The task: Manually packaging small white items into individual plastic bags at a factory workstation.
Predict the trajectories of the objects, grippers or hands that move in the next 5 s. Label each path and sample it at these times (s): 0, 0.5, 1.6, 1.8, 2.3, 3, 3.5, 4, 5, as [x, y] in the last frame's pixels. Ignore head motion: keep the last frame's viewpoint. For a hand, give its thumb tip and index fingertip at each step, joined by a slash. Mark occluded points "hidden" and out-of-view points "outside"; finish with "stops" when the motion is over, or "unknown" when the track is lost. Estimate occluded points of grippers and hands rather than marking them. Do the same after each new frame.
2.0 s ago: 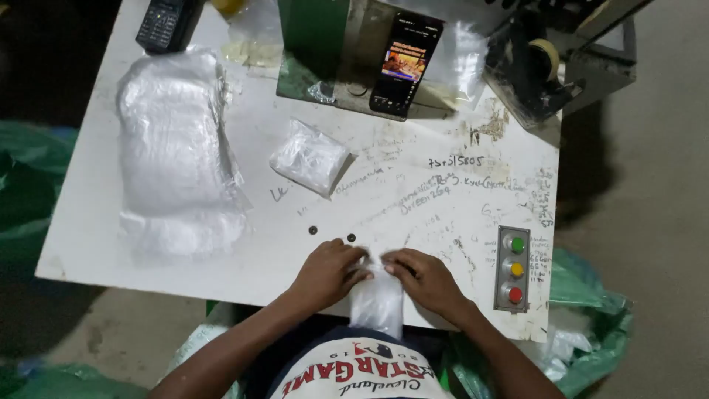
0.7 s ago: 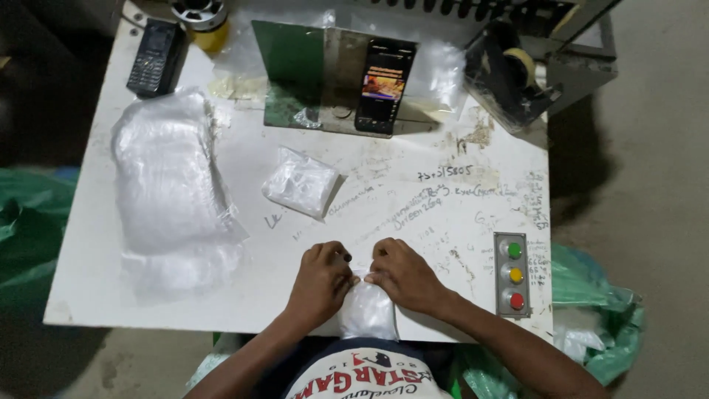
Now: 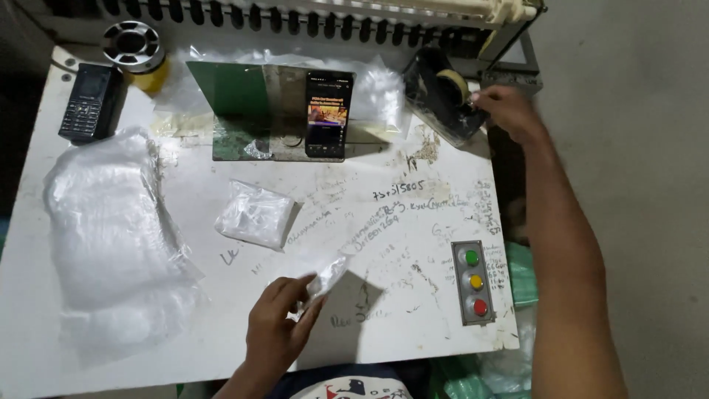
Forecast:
folded white plastic packet: [327, 278] [334, 262] [364, 315] [350, 294] [305, 278] hidden hidden hidden hidden
folded white plastic packet: [255, 215] [255, 215] [255, 215] [255, 215] [287, 236] hidden hidden hidden hidden
left hand: [322, 299]/[313, 277] [349, 284]/[352, 282] [348, 311]/[348, 313] [296, 237]/[302, 218] [291, 244]/[278, 233] [345, 271]/[342, 257] [335, 268]/[331, 252] [110, 80]/[161, 118] [260, 241]/[255, 215]
right hand: [473, 95]/[473, 103] [485, 139]/[486, 140] [358, 334]/[355, 327] [372, 296]/[362, 286] [290, 314]/[297, 266] [514, 352]/[557, 362] [381, 214]/[379, 202] [399, 114]/[414, 123] [362, 280]/[368, 209]

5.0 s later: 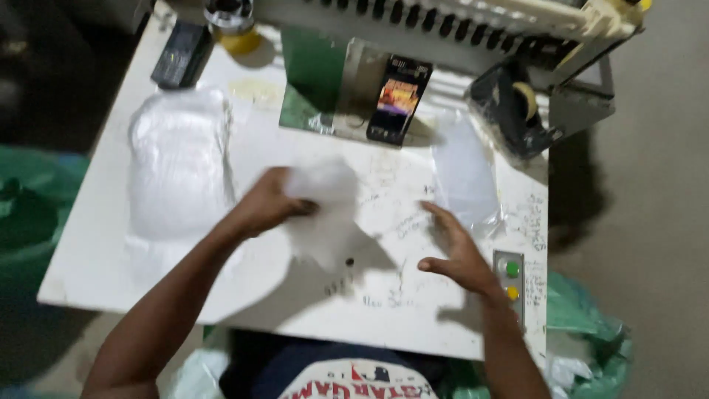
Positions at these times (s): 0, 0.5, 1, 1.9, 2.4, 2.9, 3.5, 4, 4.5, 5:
bundle of small white plastic bags: [323, 208] [386, 234] [367, 232] [369, 261] [384, 286] [428, 283] [448, 271] [406, 264] [403, 234] [361, 224]
clear plastic wrapper bag: hidden hidden hidden hidden [209, 218] [366, 251] [379, 230] [377, 247] [400, 206] [361, 224]
left hand: [321, 212]/[318, 188] [392, 240]/[379, 238] [343, 247]/[344, 232] [329, 254]/[319, 228] [211, 253]/[220, 245] [337, 231]/[364, 250] [349, 231]/[348, 223] [365, 255]/[363, 261] [396, 235]/[399, 233] [391, 277]/[395, 276]
right hand: [413, 268]/[426, 202] [388, 240]/[390, 235] [385, 266]/[411, 218] [374, 270]/[373, 248] [387, 296]/[385, 272] [418, 299]/[425, 277] [452, 278]/[464, 252] [409, 282]/[411, 256] [409, 244]/[409, 228] [386, 237]/[385, 251]

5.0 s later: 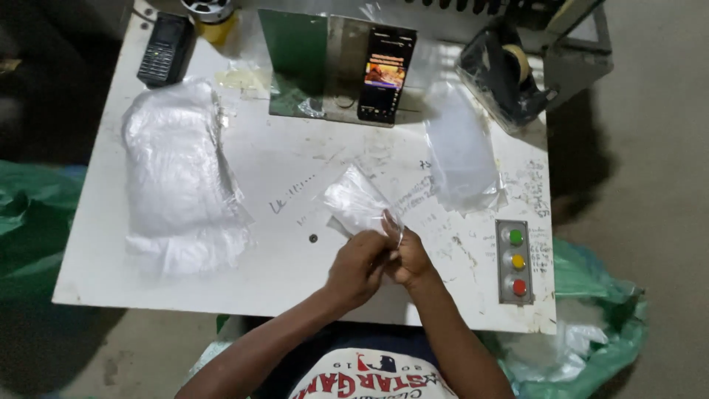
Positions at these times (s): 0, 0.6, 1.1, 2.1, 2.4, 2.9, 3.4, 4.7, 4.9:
bundle of small white plastic bags: [358, 202] [365, 208] [343, 209] [361, 298] [362, 298] [340, 216] [347, 213] stops
left hand: [391, 250]/[396, 249] [343, 216]/[340, 188] [374, 229]/[378, 228] [361, 274]/[353, 274] [358, 278]/[357, 280] [331, 232]/[326, 226] [340, 230]/[335, 224] stops
right hand: [385, 213]/[385, 227] [301, 199]/[299, 155] [415, 194]/[419, 170] [375, 274]/[378, 271] [377, 280]/[383, 287] [550, 63]/[537, 93] [521, 82]/[522, 86] [522, 87]/[527, 87] [535, 80]/[539, 78]

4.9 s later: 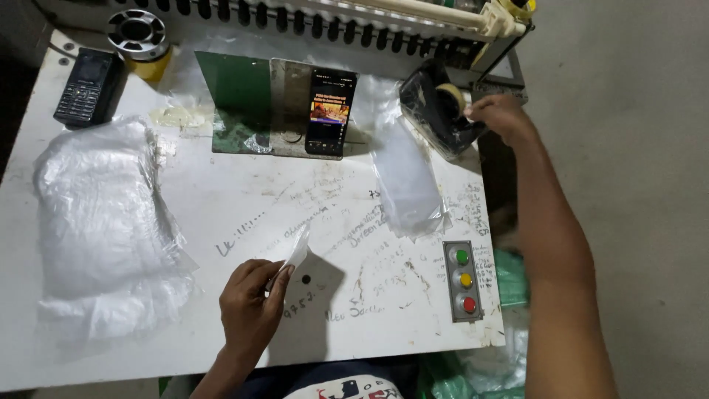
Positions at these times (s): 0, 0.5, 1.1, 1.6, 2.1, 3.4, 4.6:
bundle of small white plastic bags: [295, 253] [300, 245] [327, 248] [239, 196] stops
bundle of small white plastic bags: [408, 177] [408, 177] [408, 177] [404, 176] [356, 293] [330, 278] [403, 284]
left hand: [290, 270]/[284, 264] [302, 265]/[299, 261] [337, 260]/[334, 260] [227, 206]/[176, 182] [373, 285]/[361, 277] [330, 269]/[324, 264] [299, 247]/[340, 266]
right hand: [464, 114]/[467, 112] [493, 162]/[489, 164] [342, 256]/[351, 264] [402, 170]/[429, 152] [358, 281]/[362, 275] [324, 289]/[332, 252] [403, 296]/[402, 287]

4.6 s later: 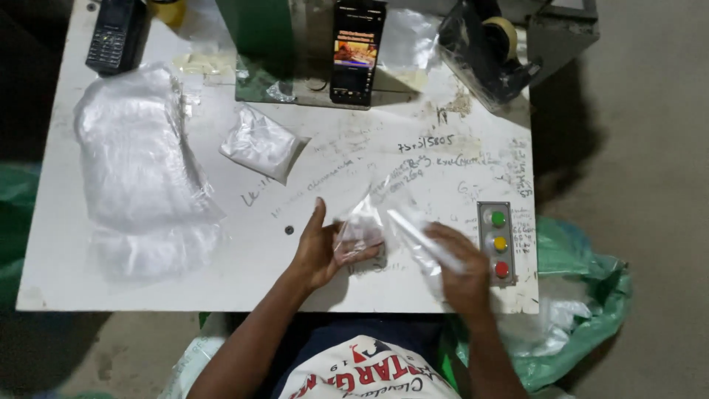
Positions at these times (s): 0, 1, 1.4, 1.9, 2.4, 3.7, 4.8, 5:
bundle of small white plastic bags: [425, 242] [390, 253] [400, 240] [386, 191] [384, 185] [402, 233] [360, 289] [360, 288]
clear plastic wrapper bag: [363, 222] [355, 196] [385, 209] [372, 169] [385, 176] hidden hidden hidden
left hand: [319, 199]/[362, 221] [356, 222]/[353, 214] [366, 218]/[377, 210] [403, 210]/[404, 209] [389, 238]/[388, 236] [382, 224]/[387, 224] [356, 260]/[349, 250] [352, 275]/[341, 280]
right hand: [425, 254]/[424, 245] [387, 258]/[388, 233] [408, 245]/[393, 232] [388, 208]/[397, 201] [389, 225]/[391, 213] [394, 261]/[407, 209] [366, 261]/[366, 265] [386, 268]/[373, 267]

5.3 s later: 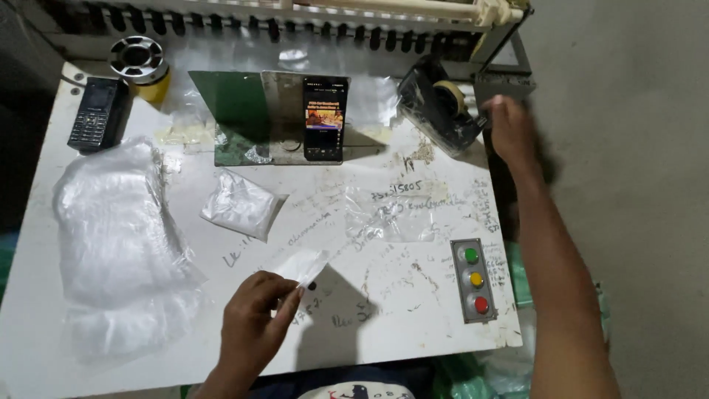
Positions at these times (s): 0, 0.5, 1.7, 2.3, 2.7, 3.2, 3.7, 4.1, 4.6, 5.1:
bundle of small white plastic bags: [241, 204] [241, 204] [241, 204] [549, 337] hidden hidden hidden hidden hidden hidden
bundle of small white plastic bags: [301, 268] [317, 260] [243, 208] [548, 322] hidden hidden hidden hidden hidden hidden
empty clear plastic bag: [390, 215] [390, 215] [390, 215] [334, 208] [319, 209] [319, 209] [319, 209] [319, 209] [304, 222] hidden
stack of small white plastic bags: hidden hidden hidden [184, 96] [184, 96] [184, 96] [190, 77] [159, 71] [245, 286] [315, 301]
stack of small white plastic bags: [372, 102] [372, 102] [372, 102] [372, 102] [372, 102] [372, 102] [374, 84] [381, 104] [415, 205] [415, 205]
left hand: [299, 293]/[298, 290] [330, 283]/[327, 282] [317, 302]/[316, 286] [344, 253]/[333, 217] [311, 185]/[282, 159] [192, 143]/[185, 165] [202, 51]/[208, 63] [183, 96]/[163, 88] [229, 292]/[229, 269] [298, 267]/[296, 265]
right hand: [499, 98]/[484, 108] [492, 143]/[495, 154] [253, 230]/[259, 213] [528, 354]/[549, 352] [311, 327]/[306, 295] [353, 172]/[385, 151] [354, 90]/[379, 88] [393, 117]/[405, 106] [318, 241]/[322, 179] [320, 284]/[315, 268]

